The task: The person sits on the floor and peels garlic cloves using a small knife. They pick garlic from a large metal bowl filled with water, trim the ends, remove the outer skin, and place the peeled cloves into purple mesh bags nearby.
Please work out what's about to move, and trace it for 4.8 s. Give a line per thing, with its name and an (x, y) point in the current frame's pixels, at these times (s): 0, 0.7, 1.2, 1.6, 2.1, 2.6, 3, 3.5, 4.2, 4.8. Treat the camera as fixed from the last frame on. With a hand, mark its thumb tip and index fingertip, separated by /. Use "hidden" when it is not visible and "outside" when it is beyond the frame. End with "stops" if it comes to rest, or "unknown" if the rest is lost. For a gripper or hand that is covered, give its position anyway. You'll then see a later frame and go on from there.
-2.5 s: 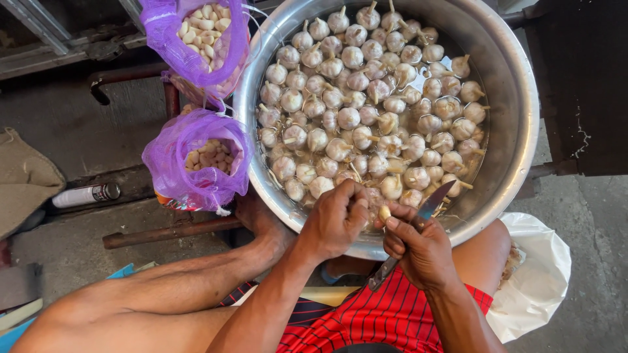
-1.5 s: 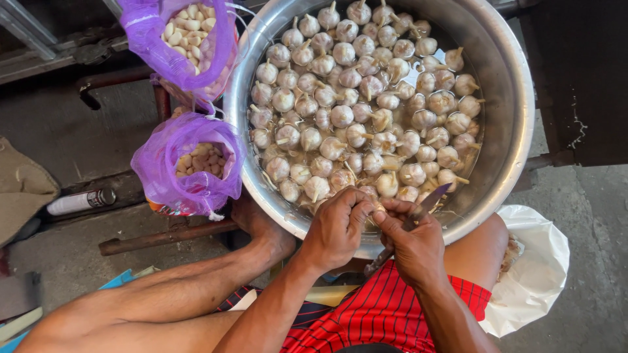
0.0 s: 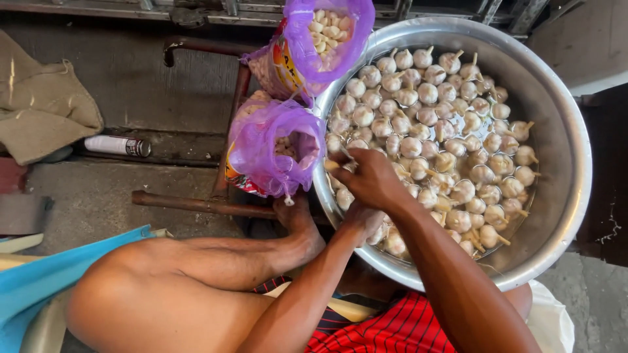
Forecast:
small knife: hidden (451, 246) (460, 256) (462, 256) (465, 255) (464, 247) (448, 232) (446, 234) (468, 243) (442, 244)
partial garlic bulb: hidden (426, 219) (443, 234) (441, 234) (445, 233) hidden hidden hidden hidden hidden
garlic clove: hidden hidden hidden hidden (396, 207) (436, 220) (432, 224) (437, 227) (444, 230) (449, 242)
left hand: (379, 200)/(383, 209) (394, 202)/(399, 188) (454, 241)/(458, 222) (442, 236)/(443, 231) (392, 207)/(405, 205) (449, 228)/(444, 215) (441, 219)/(440, 212) (445, 228)/(450, 218) (455, 234)/(452, 224) (458, 246)/(461, 229)
right hand: (332, 173)/(332, 162) (429, 234)/(433, 219) (435, 253)/(444, 227) (437, 239)/(440, 221) (460, 236)/(447, 221) (441, 232)/(441, 225) (449, 241)/(446, 206) (454, 246)/(445, 220) (473, 248)/(461, 215) (451, 259)/(443, 242)

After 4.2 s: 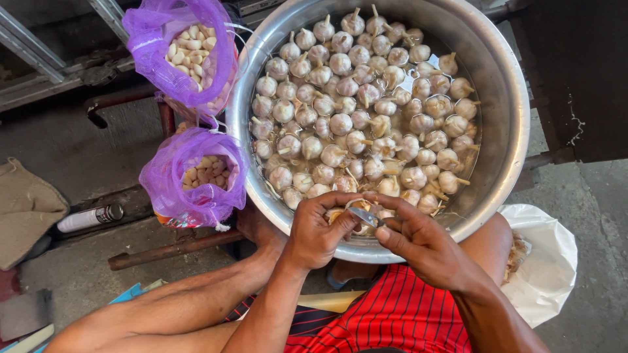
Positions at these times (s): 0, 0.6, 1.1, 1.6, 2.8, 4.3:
small knife: (371, 220) (365, 222) (402, 249) (399, 245) hidden (404, 227)
garlic clove: (355, 211) (357, 223) (367, 206) (363, 214) (370, 215) (377, 216)
left hand: (364, 212)/(365, 201) (365, 224)/(367, 205) (361, 211)/(369, 196) (363, 224)/(363, 203) (365, 213)/(368, 212) (364, 220)/(361, 199)
right hand: (376, 223)/(358, 193) (376, 235)/(367, 220) (384, 214)/(381, 204) (384, 209)/(377, 200) (377, 224)/(384, 189) (375, 225)/(381, 212)

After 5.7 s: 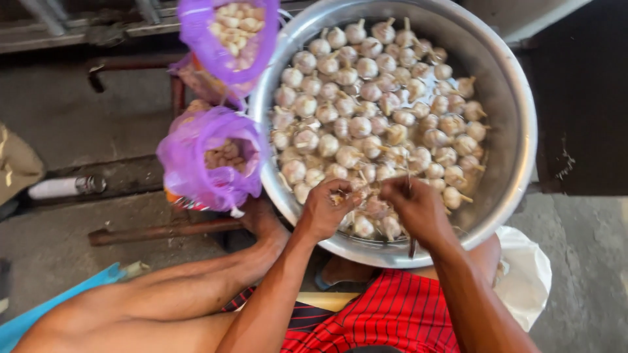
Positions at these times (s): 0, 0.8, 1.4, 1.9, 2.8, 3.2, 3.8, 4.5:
small knife: (410, 216) (412, 240) (412, 238) (414, 236) (410, 244) (414, 238) (415, 239) (417, 232)
left hand: (358, 199)/(353, 191) (382, 216)/(383, 204) (386, 220)/(381, 223) (385, 214)/(379, 215) (392, 218)/(388, 221) (382, 215)/(382, 219) (387, 220)/(384, 222) (379, 204)/(384, 197)
right hand: (381, 189)/(383, 184) (396, 219)/(393, 216) (392, 223)/(390, 218) (389, 227)/(389, 220) (395, 223)/(395, 218) (392, 224)/(391, 216) (393, 223)/(396, 219) (387, 227)/(401, 197)

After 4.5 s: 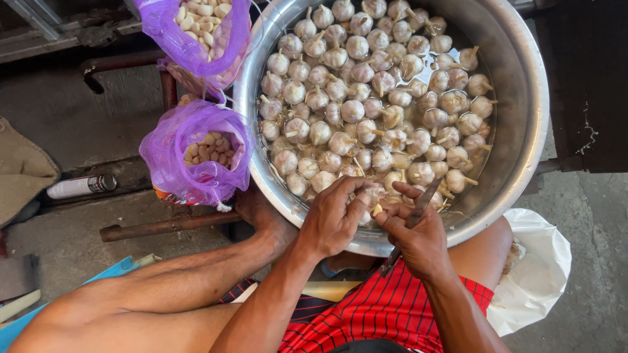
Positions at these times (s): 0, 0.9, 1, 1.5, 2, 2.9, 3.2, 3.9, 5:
small knife: (410, 222) (417, 217) (400, 204) (403, 204) (407, 204) hidden hidden hidden (382, 203)
partial garlic bulb: hidden hidden hidden (329, 182) (364, 187) (392, 208) (386, 212) (361, 179) hidden
left hand: (366, 194)/(372, 186) (349, 197)/(340, 175) (345, 191)/(333, 184) (332, 192)/(333, 175) (367, 202)/(360, 171) (389, 212)/(393, 198) (381, 218)/(385, 206) (359, 175)/(364, 162) (377, 197)/(378, 178)
right hand: (378, 217)/(394, 184) (386, 214)/(387, 203) (366, 197)/(370, 189) (263, 142)/(262, 125) (372, 205)/(374, 176) (391, 214)/(390, 190) (388, 215)/(386, 199) (350, 210)/(360, 201) (388, 214)/(381, 184)

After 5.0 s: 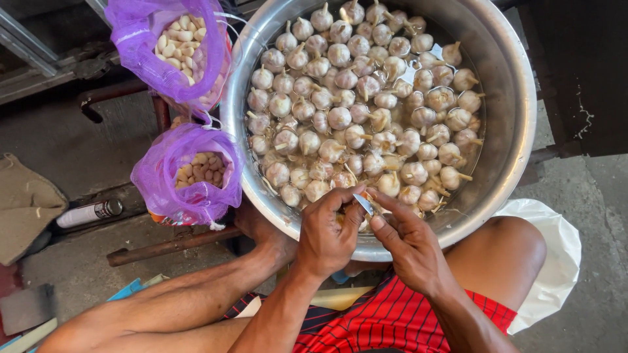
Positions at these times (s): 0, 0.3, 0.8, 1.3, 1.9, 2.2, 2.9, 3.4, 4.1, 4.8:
small knife: (368, 208) (370, 205) (397, 242) (397, 242) (412, 224) (410, 219) (410, 223) (403, 216) (393, 212) (391, 210)
garlic clove: (357, 201) (363, 202) (371, 205) (367, 206) (373, 210) (367, 210) (376, 207) (369, 207) (283, 186) (200, 165)
left hand: (360, 203)/(361, 184) (367, 207)/(365, 201) (372, 217)/(373, 199) (383, 217)/(373, 197) (380, 222)/(371, 205) (369, 221)/(363, 209) (370, 209)/(369, 202) (355, 203)/(364, 202) (351, 196)/(353, 194) (328, 190)/(332, 193)
right hand: (373, 220)/(366, 189) (377, 221)/(373, 206) (393, 212)/(392, 214) (390, 216)/(391, 211) (381, 209)/(387, 204) (378, 216)/(386, 196) (379, 216)/(381, 204) (367, 215)/(371, 207) (362, 205)/(362, 199) (237, 158)/(245, 152)

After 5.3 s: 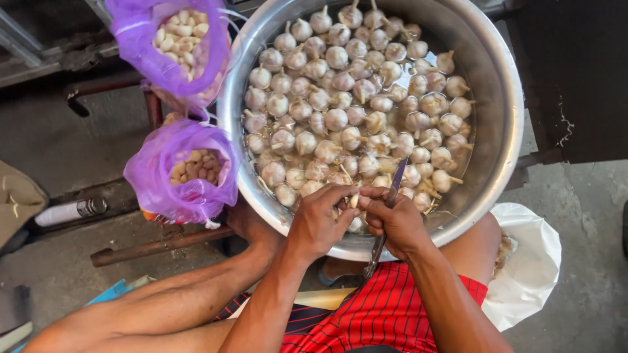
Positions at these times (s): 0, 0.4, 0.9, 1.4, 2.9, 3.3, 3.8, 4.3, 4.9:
small knife: (387, 211) (399, 220) (398, 221) (402, 220) (407, 225) (407, 224) (400, 229) (399, 233) (398, 235)
garlic clove: (353, 201) (369, 208) (367, 209) (370, 203) (370, 208) (375, 206) (375, 213) (371, 216) (375, 212)
left hand: (353, 209)/(358, 192) (369, 215)/(370, 207) (353, 200)/(356, 204) (366, 209)/(365, 202) (358, 207)/(358, 210) (356, 205)/(358, 211) (356, 212)/(367, 200) (361, 218)/(370, 204) (369, 219)/(369, 209)
right hand: (362, 201)/(360, 194) (375, 207)/(373, 198) (375, 211)/(372, 200) (378, 207)/(374, 192) (372, 220)/(373, 204) (386, 209)/(378, 198) (383, 212)/(369, 196) (381, 217)/(370, 205) (380, 215)/(384, 209)

